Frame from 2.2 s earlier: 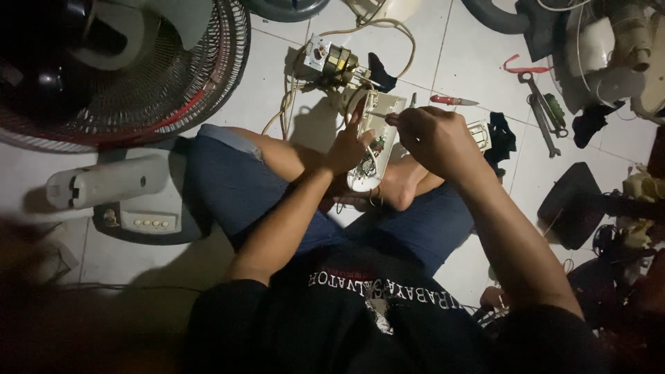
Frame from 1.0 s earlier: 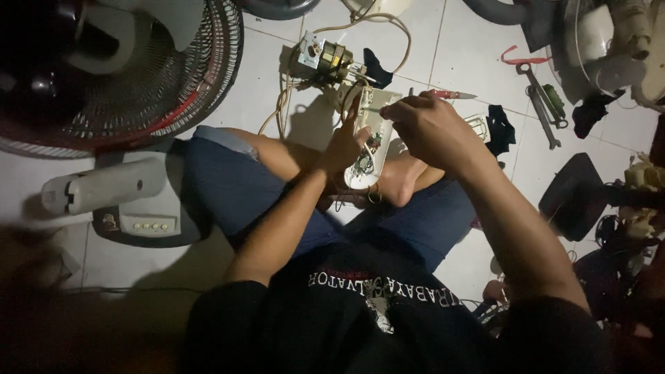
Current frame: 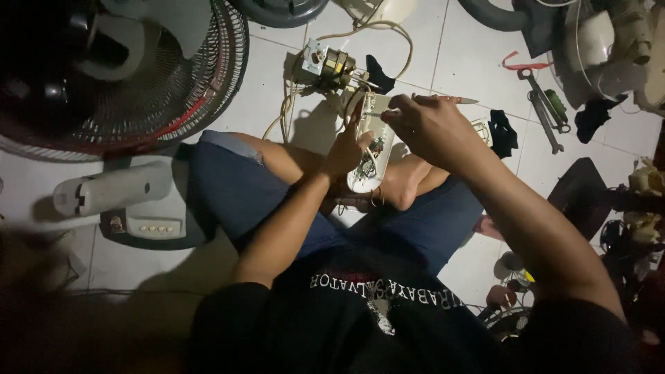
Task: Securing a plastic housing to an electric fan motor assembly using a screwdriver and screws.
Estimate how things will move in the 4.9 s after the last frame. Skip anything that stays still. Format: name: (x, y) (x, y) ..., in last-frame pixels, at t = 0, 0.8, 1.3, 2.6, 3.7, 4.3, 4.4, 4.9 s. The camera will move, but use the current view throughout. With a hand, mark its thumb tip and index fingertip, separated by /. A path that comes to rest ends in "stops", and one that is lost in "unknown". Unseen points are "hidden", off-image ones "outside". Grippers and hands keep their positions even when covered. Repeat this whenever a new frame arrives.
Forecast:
red-handled screwdriver: (387, 115) (386, 114) (388, 113) (390, 112) (466, 139) (450, 142) stops
left hand: (377, 128)/(363, 108) (379, 132)/(365, 108) (374, 135)/(362, 105) (366, 122)/(356, 90) (365, 107)/(363, 101) (363, 101)/(362, 99) (362, 99)/(361, 97) (351, 103)/(353, 95)
right hand: (395, 121)/(392, 118) (399, 120)/(394, 111) (397, 121)/(386, 107) (401, 119)/(402, 100) (483, 150)/(489, 150) (465, 151)/(468, 149) stops

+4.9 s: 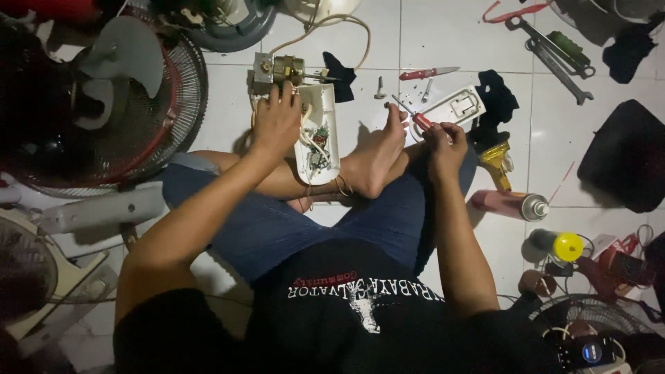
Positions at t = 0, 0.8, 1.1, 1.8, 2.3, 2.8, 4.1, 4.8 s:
left hand: (294, 109)/(293, 102) (300, 108)/(296, 102) (299, 109)/(295, 104) (301, 106)/(308, 95) (301, 102)/(301, 100) (301, 108)/(298, 100) (302, 108)/(292, 105) (293, 102)/(290, 102)

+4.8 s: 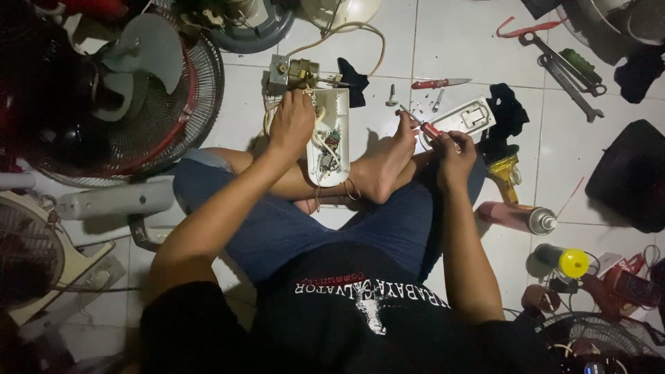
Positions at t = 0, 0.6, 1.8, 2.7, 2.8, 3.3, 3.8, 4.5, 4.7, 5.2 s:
red-handled screwdriver: (428, 128) (431, 112) (338, 97) (333, 103) (331, 103) (322, 99) (330, 100) (425, 132) (414, 130) (382, 134)
left hand: (307, 105)/(305, 104) (311, 107)/(305, 102) (308, 108)/(308, 105) (309, 115)/(304, 96) (304, 118)/(306, 101) (305, 99)/(307, 104) (308, 110)/(305, 105) (316, 106)/(307, 105) (317, 110)/(307, 106) (315, 113)/(307, 109)
right hand: (445, 135)/(452, 134) (427, 105)/(430, 108) (327, 102)/(337, 82) (327, 110)/(331, 91) (329, 112)/(326, 86) (328, 116)/(321, 87) (348, 114)/(336, 105) (423, 138)/(431, 134) (419, 141)/(420, 132) (390, 151)/(397, 139)

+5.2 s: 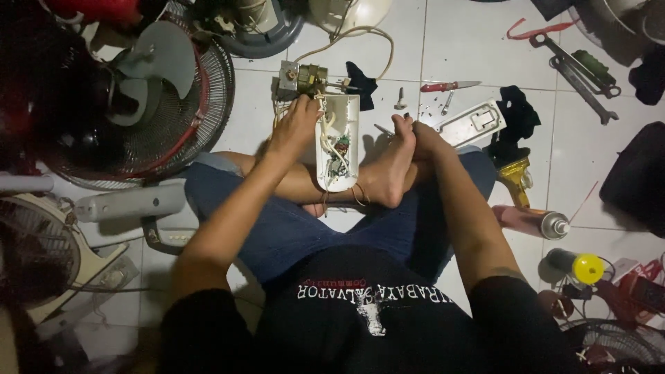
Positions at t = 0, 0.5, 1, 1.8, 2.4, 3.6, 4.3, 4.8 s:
white plastic fan housing with wiring: (338, 141) (343, 140) (355, 119) (361, 126) (364, 127) (359, 142) (350, 148) (345, 148)
left hand: (323, 113)/(315, 109) (331, 118)/(323, 112) (356, 142)/(354, 134) (368, 151)/(371, 146) (365, 144)/(372, 142) (371, 146)/(350, 131) (349, 168)/(340, 145) (331, 178)/(335, 154)
right hand: (399, 150)/(406, 138) (404, 107)/(405, 99) (360, 139)/(361, 134) (376, 139)/(376, 137) (379, 146)/(379, 136) (431, 111)/(430, 107) (430, 121)/(428, 117) (445, 103)/(445, 102)

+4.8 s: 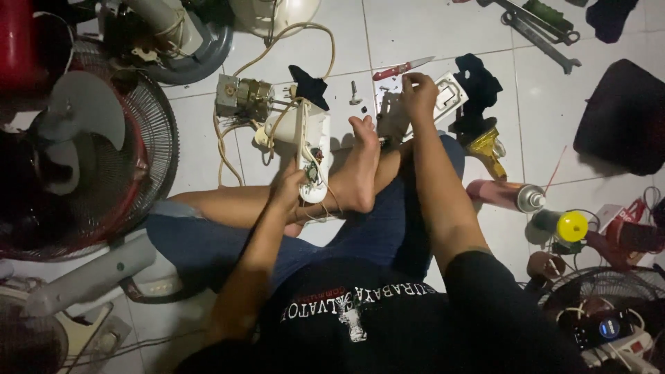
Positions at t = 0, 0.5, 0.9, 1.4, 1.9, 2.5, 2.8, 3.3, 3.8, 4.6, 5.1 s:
metal fan motor: (245, 97) (249, 90) (252, 86) (257, 89) stops
left hand: (303, 183)/(303, 155) (305, 188)/(309, 161) (307, 188)/(311, 174) (310, 183)/(313, 179) (309, 187)/(312, 179) (312, 187)/(313, 177) (315, 185)/(318, 178) (316, 188)/(316, 182) (316, 187)/(317, 174) (309, 184)/(312, 173) (293, 159)/(289, 166)
right hand: (406, 80)/(406, 79) (339, 155)/(341, 146) (287, 135)/(294, 132) (290, 139)/(290, 134) (296, 137)/(295, 132) (294, 129)/(296, 130) (284, 120)/(276, 110) (287, 126)/(280, 113) (286, 126)/(278, 116) (294, 126)/(291, 115) (413, 112)/(410, 105)

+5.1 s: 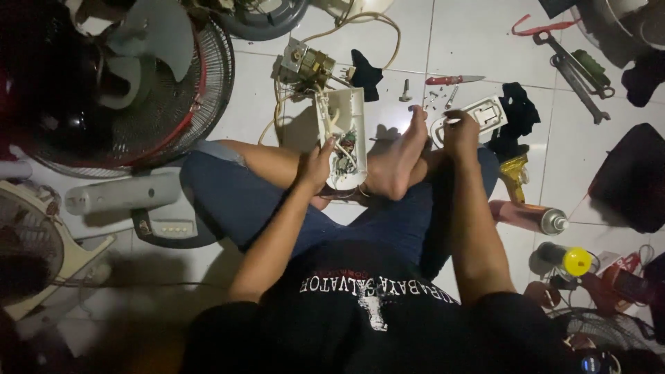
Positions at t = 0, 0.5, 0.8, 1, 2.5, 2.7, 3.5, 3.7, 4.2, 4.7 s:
white plastic fan housing with wiring: (342, 138) (340, 142) (342, 144) (346, 143) (362, 137) (360, 135) (359, 141) (361, 140) (358, 142) (365, 140)
red-handled screwdriver: hidden hidden (422, 117) (467, 110) (360, 152) (356, 149) stops
left hand: (336, 135)/(322, 145) (341, 145)/(333, 146) (343, 151)/(335, 142) (350, 147)/(337, 145) (349, 152)/(350, 149) (355, 143)/(352, 133) (344, 153)/(343, 150) (352, 149)/(347, 148) (347, 153)/(345, 147) (354, 150)/(350, 151)
right hand: (447, 122)/(446, 115) (412, 144)/(412, 140) (427, 125)/(428, 122) (462, 118)/(457, 118) (356, 148)/(366, 150) (361, 149)/(354, 152) (366, 163)/(347, 155) (357, 154)/(356, 138) (365, 157)/(356, 142) (361, 160)/(359, 145)

